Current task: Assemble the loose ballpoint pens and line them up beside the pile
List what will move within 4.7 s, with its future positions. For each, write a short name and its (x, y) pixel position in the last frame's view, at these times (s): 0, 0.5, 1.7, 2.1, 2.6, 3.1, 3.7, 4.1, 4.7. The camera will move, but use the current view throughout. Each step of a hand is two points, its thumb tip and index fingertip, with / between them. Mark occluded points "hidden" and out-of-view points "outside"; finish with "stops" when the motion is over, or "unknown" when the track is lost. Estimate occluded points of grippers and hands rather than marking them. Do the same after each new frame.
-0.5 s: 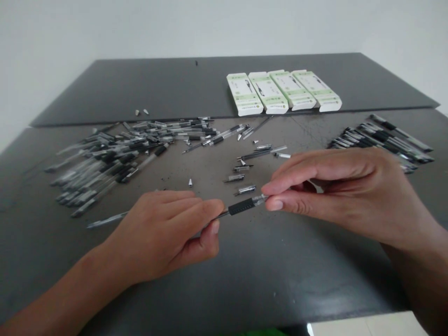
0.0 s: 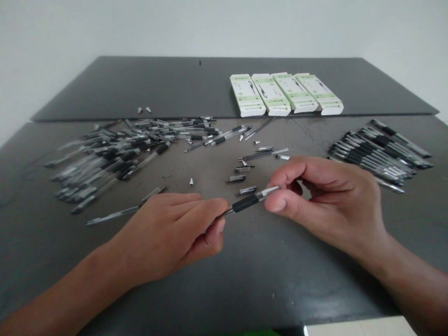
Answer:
clear pen with black grip: (225, 212) (230, 206) (236, 215) (233, 212) (237, 214) (242, 217) (243, 216) (239, 214) (243, 223)
silver cone pen tip: (270, 190) (264, 177) (259, 177) (257, 172) (254, 176) (267, 180) (267, 181) (261, 184) (270, 184)
left hand: (216, 215)/(220, 221) (224, 217)/(224, 222) (235, 228)/(235, 233) (235, 224)/(233, 232) (239, 226)/(237, 238) (243, 232)/(240, 241) (242, 229)/(240, 239) (241, 226)/(239, 235) (246, 236)/(245, 242)
right hand: (256, 210)/(259, 186) (248, 193)/(238, 168) (264, 188)/(237, 168) (234, 186)/(230, 180) (249, 187)/(233, 176) (252, 191)/(234, 182) (252, 192)/(233, 185) (249, 192)/(233, 185) (262, 162)/(248, 149)

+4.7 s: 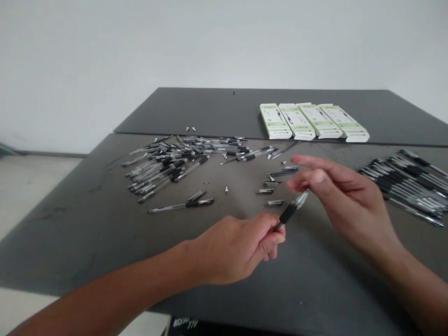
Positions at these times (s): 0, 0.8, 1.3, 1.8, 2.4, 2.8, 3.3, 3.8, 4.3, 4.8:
clear pen with black grip: (278, 227) (328, 283) (323, 268) (288, 249) (272, 229) (271, 227) (271, 227) (269, 219) (268, 220) (272, 211)
silver cone pen tip: (303, 197) hidden hidden (345, 219) (292, 198) (290, 195) (288, 195) hidden hidden hidden
clear pen cap with black clip: (197, 196) (197, 196) (194, 197) (261, 163) (297, 168) (295, 171) (299, 169) (286, 179) (284, 185) (278, 175)
left hand: (282, 237)/(278, 244) (321, 300)/(320, 285) (318, 289)/(325, 263) (291, 260)/(293, 257) (273, 237)/(280, 243) (273, 235)/(279, 243) (274, 235)/(279, 244) (272, 230)/(276, 237) (272, 229)/(275, 236) (275, 222)/(272, 231)
right hand: (300, 179)/(286, 168) (209, 190)/(205, 186) (191, 196)/(198, 197) (261, 167)/(249, 155) (305, 162)/(289, 159) (300, 168)/(290, 160) (303, 167)/(295, 159) (286, 180)/(281, 163) (286, 183)/(279, 167) (285, 209)/(266, 204)

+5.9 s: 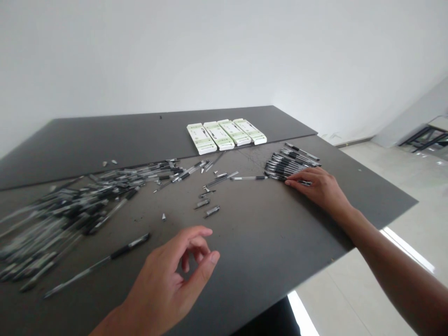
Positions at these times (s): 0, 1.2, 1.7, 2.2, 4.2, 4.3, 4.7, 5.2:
clear pen with black grip: (307, 183) (302, 174) (301, 177) hidden hidden hidden hidden hidden
capped clear pen with black grip: (102, 263) (102, 263) (102, 263) (102, 263) hidden (308, 183) (292, 183) (303, 182)
left hand: (209, 251)/(210, 237) (210, 251)/(205, 263) (193, 232)/(189, 244) (119, 202)/(112, 213) (186, 224)/(189, 217) (186, 224)/(190, 218) (190, 226)/(191, 220) (193, 231)/(194, 225)
right hand: (288, 182)/(287, 181) (285, 173)/(292, 174) (284, 176)/(292, 175) (227, 193)/(237, 186) unknown

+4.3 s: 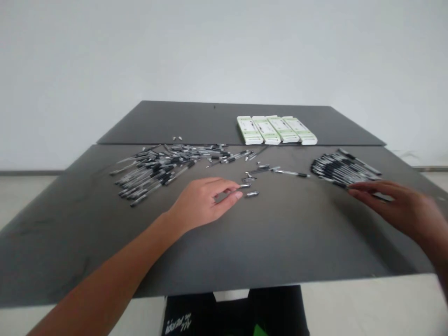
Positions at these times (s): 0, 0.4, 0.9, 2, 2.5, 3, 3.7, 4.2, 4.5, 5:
capped clear pen with black grip: (364, 191) (342, 189) (356, 190) hidden hidden hidden hidden hidden hidden hidden
clear pen barrel with black grip: hidden hidden hidden hidden hidden (148, 182) (153, 181) (149, 179) (152, 168) (141, 151)
clear pen barrel with black grip: hidden hidden hidden (179, 172) (179, 172) (179, 172) (177, 175) (186, 182) stops
left hand: (238, 194)/(240, 191) (240, 197)/(238, 194) (242, 201)/(241, 198) (233, 185)/(228, 195) (152, 131)/(149, 148) (150, 193)/(145, 194) (150, 196)/(147, 201) (146, 186)/(145, 192) (150, 179)/(143, 186) (139, 160)/(139, 171)
right hand: (353, 191)/(352, 188) (341, 191)/(337, 189) (340, 187)/(339, 186) (354, 188)/(366, 204) (268, 216)/(288, 231) (221, 197)/(238, 208) (191, 172)/(185, 173) (191, 173)/(189, 176) (191, 175)/(185, 178) (206, 165)/(202, 163)

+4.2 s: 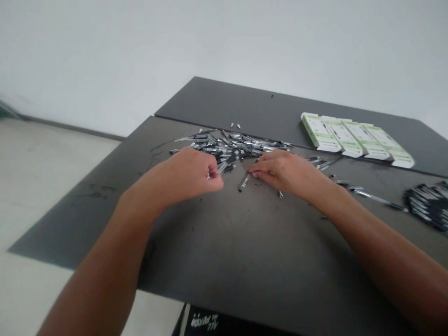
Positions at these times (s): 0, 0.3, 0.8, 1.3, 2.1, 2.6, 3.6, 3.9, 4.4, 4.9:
clear pen barrel with black grip: (218, 170) (227, 159) (224, 137) (221, 132) (236, 142) (263, 179) (280, 210) (282, 210) (285, 208) (275, 201)
thin black ink refill: hidden hidden hidden (255, 158) (309, 187) (382, 177) outside outside (445, 208) (304, 193)
left hand: (214, 177)/(210, 183) (223, 171)/(214, 177) (221, 147)/(217, 159) (218, 143)/(215, 153) (238, 151)/(230, 167) (264, 184)/(254, 201) (282, 212)/(273, 216) (285, 214)/(275, 217) (286, 216)/(275, 216) (285, 209)/(267, 207)
right hand: (255, 171)/(247, 173) (258, 174)/(246, 175) (274, 165)/(265, 161) (252, 158)/(247, 158) (318, 196)/(301, 186) (403, 172)/(367, 169) outside outside outside/(443, 207) (373, 206)/(360, 186)

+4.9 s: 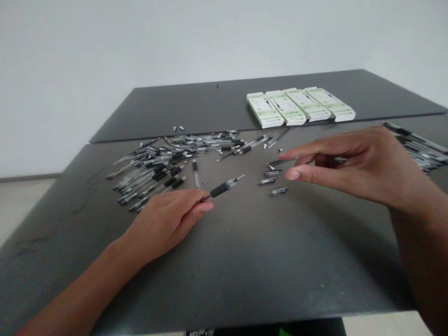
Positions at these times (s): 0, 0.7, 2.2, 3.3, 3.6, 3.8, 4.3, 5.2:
clear pen barrel with black grip: (206, 198) (201, 194) (212, 201) (221, 215) (220, 214) (219, 214) (220, 215) (223, 221)
silver cone pen tip: hidden hidden (265, 164) (254, 177) (254, 177) (254, 178) (246, 186) (236, 186)
left hand: (210, 205)/(207, 205) (206, 202)/(201, 205) (213, 209)/(206, 216) (224, 222)/(216, 232) (222, 221)/(210, 237) (222, 221)/(212, 237) (223, 222)/(212, 239) (232, 228)/(230, 250)
right hand: (286, 176)/(280, 158) (281, 169)/(277, 169) (261, 159)/(268, 180) (255, 170)/(250, 171) (254, 170)/(248, 171) (255, 172)/(246, 171) (247, 180)/(240, 177) (244, 185)/(211, 176)

